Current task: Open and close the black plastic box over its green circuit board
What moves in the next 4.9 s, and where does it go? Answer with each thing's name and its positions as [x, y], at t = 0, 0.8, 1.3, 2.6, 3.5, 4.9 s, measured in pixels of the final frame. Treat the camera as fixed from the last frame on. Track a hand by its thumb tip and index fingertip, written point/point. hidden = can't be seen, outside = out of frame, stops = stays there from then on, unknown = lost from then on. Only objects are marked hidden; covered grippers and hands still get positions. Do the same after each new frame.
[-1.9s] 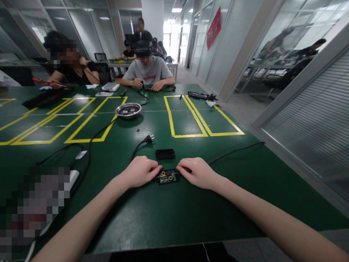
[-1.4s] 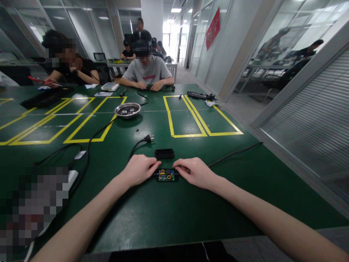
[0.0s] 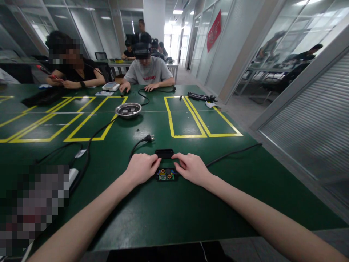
black plastic box lid: [165, 154] [166, 160] [167, 161] [167, 174] [168, 175] [170, 169]
left hand: [159, 158]/[153, 166] [160, 161]/[155, 162] [160, 166]/[154, 163] [165, 176]/[165, 171] [171, 188]/[159, 175] [168, 176]/[161, 173]
right hand: [175, 163]/[171, 160] [176, 162]/[177, 166] [177, 165]/[174, 159] [177, 184]/[172, 177] [170, 184]/[168, 175] [171, 176]/[170, 169]

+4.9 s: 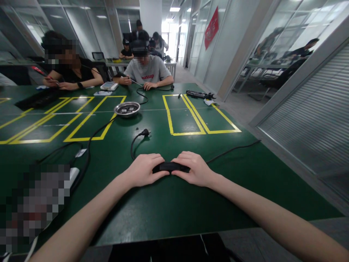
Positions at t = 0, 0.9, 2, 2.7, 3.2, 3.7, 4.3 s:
black plastic box lid: [170, 166] [173, 168] [172, 168] [176, 156] [222, 119] [234, 120] [228, 125]
black plastic box base: [170, 170] [173, 173] [172, 172] [176, 160] [220, 122] [232, 122] [226, 128]
left hand: [168, 173]/[161, 171] [165, 172]/[174, 161] [168, 173]/[166, 168] [170, 171]/[173, 151] [169, 170]/[169, 163] stops
right hand: [171, 173]/[170, 166] [173, 162]/[175, 164] [175, 175]/[174, 167] [179, 161]/[180, 156] [220, 122]/[225, 124] [230, 124]/[235, 123] [225, 128]/[230, 126]

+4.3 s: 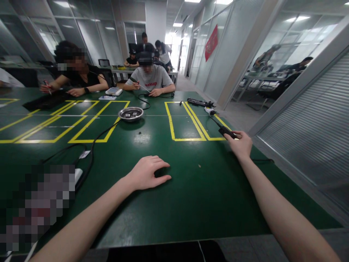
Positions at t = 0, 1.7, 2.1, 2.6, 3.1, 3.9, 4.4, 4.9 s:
black plastic box lid: [227, 132] hidden hidden [169, 159] [168, 154] [165, 152] stops
black plastic box base: [225, 135] hidden [165, 174] [174, 181] [172, 177] stops
green circuit board with power cord: hidden hidden [174, 171] [177, 163] [177, 167] [166, 164] stops
left hand: [170, 177]/[169, 169] [170, 177]/[170, 171] [171, 179]/[172, 166] [167, 179]/[171, 159] [168, 178]/[170, 158] [161, 174]/[166, 156] [160, 169]/[166, 149] [162, 168]/[166, 153]

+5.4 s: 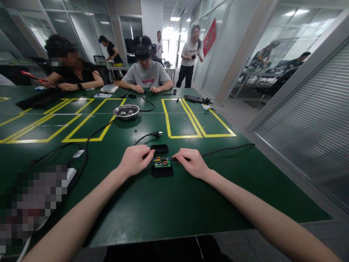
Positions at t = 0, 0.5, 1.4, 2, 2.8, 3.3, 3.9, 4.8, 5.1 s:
black plastic box lid: [160, 149] [160, 149] [160, 149] [160, 149] [160, 149] [159, 149] [163, 156] [163, 161] [163, 164]
green circuit board with power cord: [162, 163] [162, 170] stops
left hand: [152, 151]/[144, 161] [155, 157]/[145, 168] [154, 158]/[147, 167] [154, 157]/[148, 167] [153, 156]/[148, 165] [151, 152]/[150, 151] [156, 160]/[153, 159] [151, 165]/[150, 165] [150, 166]/[151, 166]
right hand: [173, 156]/[173, 163] [171, 165]/[174, 170] [174, 163]/[180, 168] [172, 160]/[180, 169] [172, 159]/[181, 167] [174, 155]/[171, 153] [171, 160]/[174, 156] [172, 164]/[169, 161] [171, 168]/[169, 162]

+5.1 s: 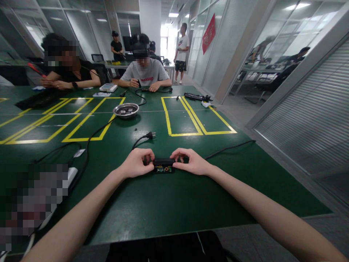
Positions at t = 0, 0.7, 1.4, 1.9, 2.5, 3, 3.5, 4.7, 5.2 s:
black plastic box lid: [164, 162] [165, 167] [165, 167] [171, 162] [168, 163] [169, 164] [167, 161] stops
black plastic box base: [165, 172] [164, 172] [165, 172] [171, 166] [168, 167] [169, 168] [167, 165] [167, 163] hidden
left hand: [151, 164]/[152, 164] [160, 161]/[156, 166] [160, 162]/[155, 168] [164, 159]/[160, 165] [174, 168]/[158, 163] [175, 181]/[160, 165] [169, 168]/[157, 163] [166, 166]/[166, 158] [166, 164]/[168, 164]
right hand: [172, 166]/[170, 160] [172, 176]/[168, 168] [170, 172]/[171, 169] [167, 171]/[166, 163] [166, 176]/[169, 166] [167, 172]/[173, 168] [170, 168]/[170, 163] [170, 167]/[165, 157] [169, 169]/[158, 161]

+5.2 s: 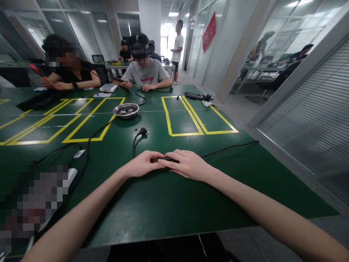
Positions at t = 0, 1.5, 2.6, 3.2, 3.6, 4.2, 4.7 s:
black plastic box lid: [168, 159] [229, 124] [234, 127] hidden hidden hidden hidden
black plastic box base: hidden [227, 126] [227, 132] [227, 133] [228, 133] [226, 133] [225, 133]
right hand: [170, 169]/[159, 161] [225, 126]/[232, 120] [234, 129]/[235, 127] unknown

